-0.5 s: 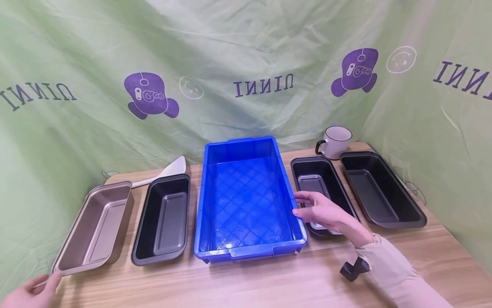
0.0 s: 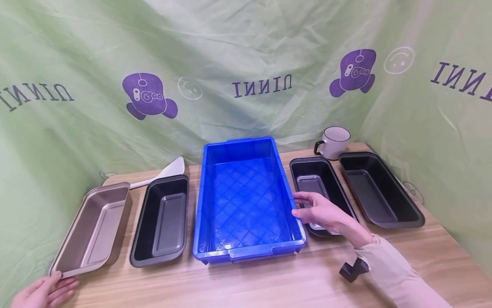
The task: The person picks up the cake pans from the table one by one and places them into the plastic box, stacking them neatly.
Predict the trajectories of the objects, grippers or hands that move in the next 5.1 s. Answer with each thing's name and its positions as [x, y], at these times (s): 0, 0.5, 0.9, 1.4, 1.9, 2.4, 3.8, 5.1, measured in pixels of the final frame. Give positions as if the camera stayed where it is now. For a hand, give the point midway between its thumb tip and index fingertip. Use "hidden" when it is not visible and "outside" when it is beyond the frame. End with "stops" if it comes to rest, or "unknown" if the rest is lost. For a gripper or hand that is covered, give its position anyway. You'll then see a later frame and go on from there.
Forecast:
rose-gold loaf pan: [95, 229] [97, 230] [96, 228] [93, 210] [117, 185] [148, 168] [241, 178] [253, 186]

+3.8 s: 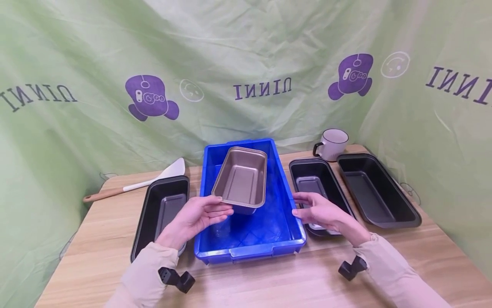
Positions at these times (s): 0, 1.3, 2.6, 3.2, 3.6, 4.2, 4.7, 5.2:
rose-gold loaf pan: [242, 178] [254, 186] stops
left hand: [221, 202] [235, 221] [156, 223] [118, 244] [117, 254] [134, 261] [138, 264] [137, 265]

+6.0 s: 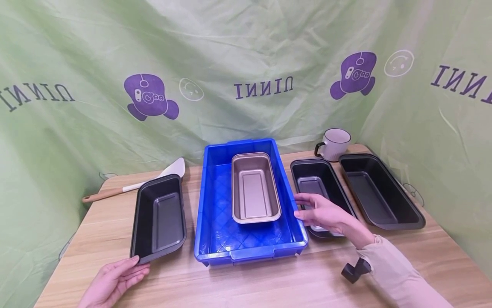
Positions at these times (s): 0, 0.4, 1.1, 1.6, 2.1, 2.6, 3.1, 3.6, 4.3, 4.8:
black loaf pan: [159, 218] [155, 213] [160, 191] [180, 176] [211, 163] [235, 166] [247, 177] [251, 180] [254, 185] [254, 187]
left hand: [137, 262] [134, 259] [141, 237] [160, 223] [190, 205] [213, 205] [226, 206] [233, 206] [236, 221] [234, 217]

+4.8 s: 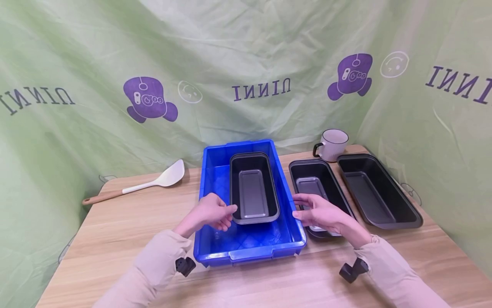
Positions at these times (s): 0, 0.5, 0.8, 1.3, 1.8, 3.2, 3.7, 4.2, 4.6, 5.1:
left hand: [233, 217] [219, 200] [195, 191] [197, 200] [202, 204] stops
right hand: [292, 207] [292, 206] [292, 207] [292, 207] [292, 206] [332, 194] [363, 202] [395, 204] [419, 206] [428, 215]

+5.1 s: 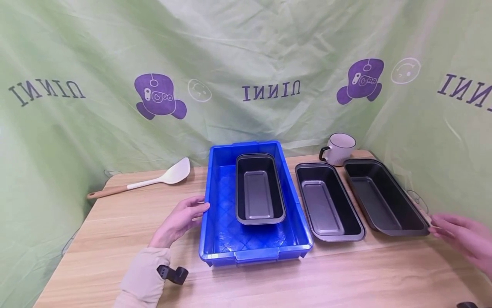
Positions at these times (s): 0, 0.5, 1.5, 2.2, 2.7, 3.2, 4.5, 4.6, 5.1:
black loaf pan: [384, 197] [383, 197] [383, 196] [385, 196] [386, 183] [366, 171] [309, 163] [303, 165] [278, 171]
right hand: [436, 223] [427, 234] [427, 233] [432, 233] [434, 223] [413, 210] [352, 194] [345, 195] [312, 197]

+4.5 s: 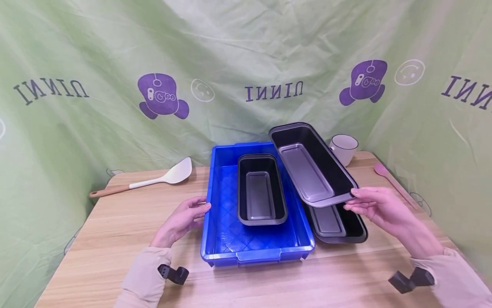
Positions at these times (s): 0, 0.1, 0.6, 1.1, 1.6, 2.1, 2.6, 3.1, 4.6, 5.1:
black loaf pan: [312, 164] [306, 166] [281, 171] [267, 174] [263, 179] [263, 181] [262, 187] stops
right hand: [355, 196] [348, 196] [314, 198] [296, 196] [286, 200] [290, 208] [292, 200] [299, 193] [368, 225] [368, 237]

